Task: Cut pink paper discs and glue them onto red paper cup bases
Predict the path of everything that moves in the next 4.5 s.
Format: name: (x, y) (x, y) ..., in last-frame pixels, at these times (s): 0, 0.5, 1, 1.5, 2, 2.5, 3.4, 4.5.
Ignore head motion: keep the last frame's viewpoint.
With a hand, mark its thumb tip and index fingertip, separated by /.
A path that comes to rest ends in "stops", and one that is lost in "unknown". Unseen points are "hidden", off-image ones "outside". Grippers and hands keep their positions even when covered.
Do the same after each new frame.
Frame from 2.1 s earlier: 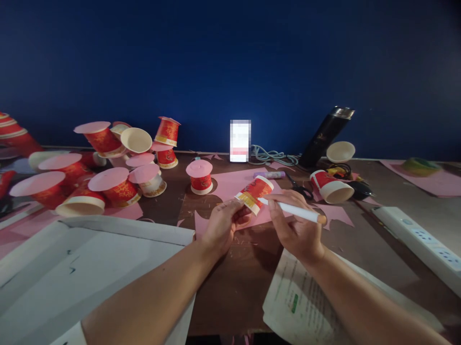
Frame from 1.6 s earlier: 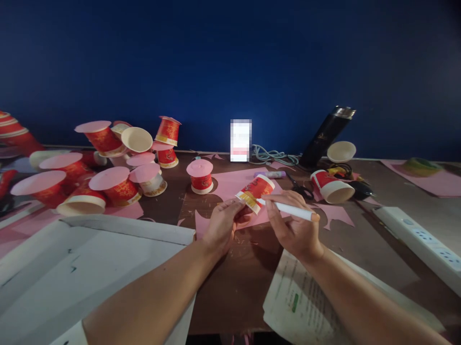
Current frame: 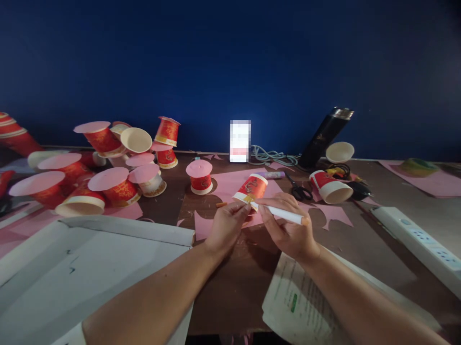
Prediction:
red paper cup with gold band: (251, 190) (253, 191) (254, 192) (251, 190) (252, 192) (254, 192) (252, 190) (261, 193)
white marker with orange end: (280, 213) (285, 210) (285, 209) (283, 210) (283, 208) (284, 211) (285, 209) (288, 195)
left hand: (256, 205)/(257, 210) (256, 208)/(258, 215) (257, 208)/(258, 215) (255, 204)/(256, 208) (255, 204)/(258, 209) (257, 208)/(258, 214) (253, 203)/(254, 207) (245, 194)/(255, 193)
right hand: (264, 208)/(257, 203) (264, 208)/(258, 202) (265, 208)/(260, 202) (265, 208)/(259, 204) (265, 207)/(260, 201) (265, 208)/(259, 204) (266, 207)/(260, 204) (279, 183)/(272, 183)

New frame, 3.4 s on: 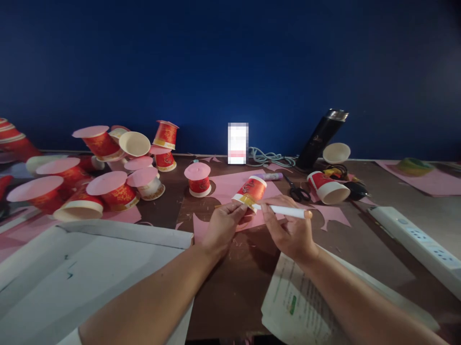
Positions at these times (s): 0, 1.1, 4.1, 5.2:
red paper cup with gold band: (250, 192) (259, 195) (241, 184) (241, 184)
white marker with orange end: (283, 210) (285, 196) (269, 186) (265, 185)
left hand: (251, 205)/(253, 209) (243, 196)/(253, 194) (232, 181)/(239, 176) (233, 182)/(239, 177)
right hand: (264, 208)/(258, 206) (276, 185)/(270, 185) (257, 184)/(252, 175) (256, 184)/(251, 175)

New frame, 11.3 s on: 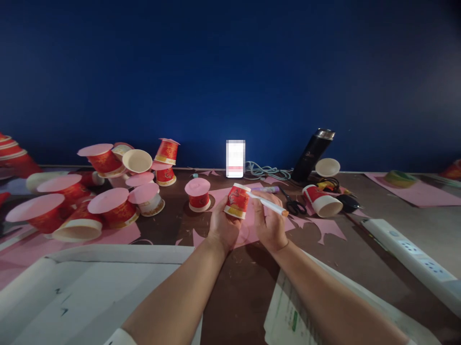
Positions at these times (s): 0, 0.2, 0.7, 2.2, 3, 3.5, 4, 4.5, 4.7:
left hand: (229, 196)/(232, 193) (230, 196)/(233, 194) (230, 196)/(232, 194) (247, 199)/(248, 194) (249, 203)/(246, 196) (251, 203)/(248, 196) (247, 201)/(243, 195) (239, 199)/(236, 196) (238, 199)/(237, 196)

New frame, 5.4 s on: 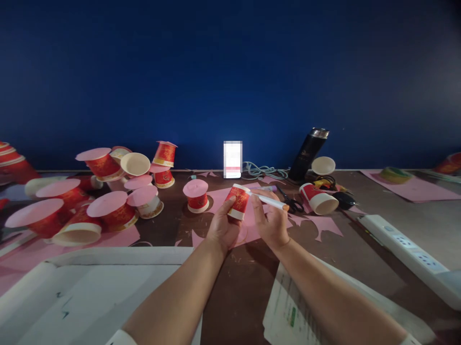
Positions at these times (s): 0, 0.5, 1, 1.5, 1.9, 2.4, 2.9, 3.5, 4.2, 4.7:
right hand: (255, 198)/(249, 193) (255, 198)/(249, 194) (253, 199)/(248, 196) (252, 200)/(246, 197) (254, 199)/(248, 195) (255, 197)/(250, 192) (255, 197)/(250, 192) (256, 197)/(250, 192) (263, 190)/(261, 185) (247, 198)/(248, 191)

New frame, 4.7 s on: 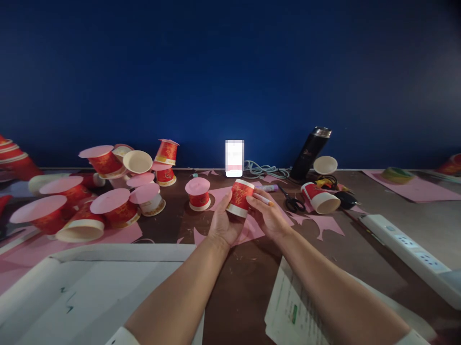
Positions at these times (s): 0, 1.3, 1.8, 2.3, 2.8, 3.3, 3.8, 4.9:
white marker with orange end: (262, 198) (274, 198) (273, 198) (273, 198) (271, 200) (269, 200) (272, 201) (276, 199)
left hand: (232, 191)/(237, 189) (246, 198)/(242, 192) stops
right hand: (249, 197)/(249, 190) (259, 194)/(256, 191) (259, 194)/(256, 191) (258, 195)/(256, 192) (257, 196)/(254, 193) (256, 197)/(254, 195) (256, 198)/(254, 194) (259, 195)/(257, 191)

